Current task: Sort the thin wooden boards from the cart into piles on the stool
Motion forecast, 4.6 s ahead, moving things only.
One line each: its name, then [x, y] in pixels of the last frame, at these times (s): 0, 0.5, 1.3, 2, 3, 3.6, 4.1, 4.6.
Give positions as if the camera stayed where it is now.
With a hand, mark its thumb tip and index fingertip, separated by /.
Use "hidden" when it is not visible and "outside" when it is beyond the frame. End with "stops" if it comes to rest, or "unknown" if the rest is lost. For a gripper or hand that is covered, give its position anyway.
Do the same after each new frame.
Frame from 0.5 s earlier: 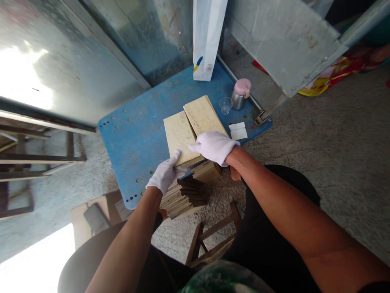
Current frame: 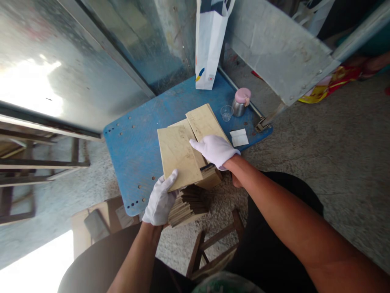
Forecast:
thin pale wooden board: [179, 156] [194, 188] [187, 199] [205, 195] [210, 187] [214, 182] stops
left hand: [177, 171]/[181, 166] [201, 220]/[204, 211] [178, 196]/[177, 198] [206, 196]/[203, 200] [213, 186]/[209, 188] [205, 181]/[203, 176] [187, 167]/[188, 170] [209, 158]/[180, 151]

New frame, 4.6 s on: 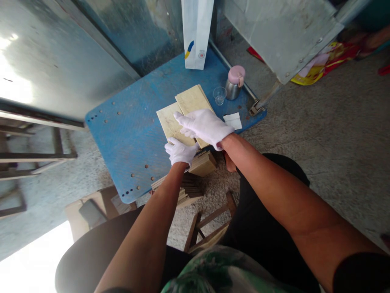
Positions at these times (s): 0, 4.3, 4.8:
thin pale wooden board: [173, 127] [200, 178] [206, 172]
left hand: [201, 144]/[171, 138] [199, 181]/[199, 180] [203, 175]/[201, 173]

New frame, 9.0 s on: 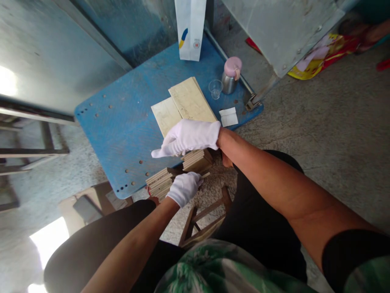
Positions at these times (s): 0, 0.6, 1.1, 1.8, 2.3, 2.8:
thin pale wooden board: [200, 178] [204, 167] [198, 165] [198, 165] hidden hidden
thin pale wooden board: [167, 116] [167, 116] [167, 116] [167, 116] [165, 126] [162, 126]
left hand: [203, 180]/[198, 182] [206, 171]/[201, 172] [195, 167]/[193, 161] [176, 150]/[175, 155] stops
right hand: [156, 158]/[170, 156] [150, 156]/[170, 156] [153, 133]/[172, 139] [161, 126]/[175, 134] [181, 161]/[190, 149] [179, 158]/[192, 143]

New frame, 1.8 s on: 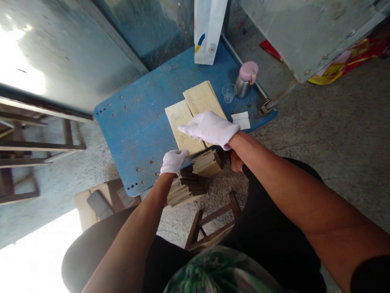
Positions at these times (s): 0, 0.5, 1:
right hand: [179, 128]/[191, 137] [193, 163]/[201, 151] [190, 160]/[203, 146]

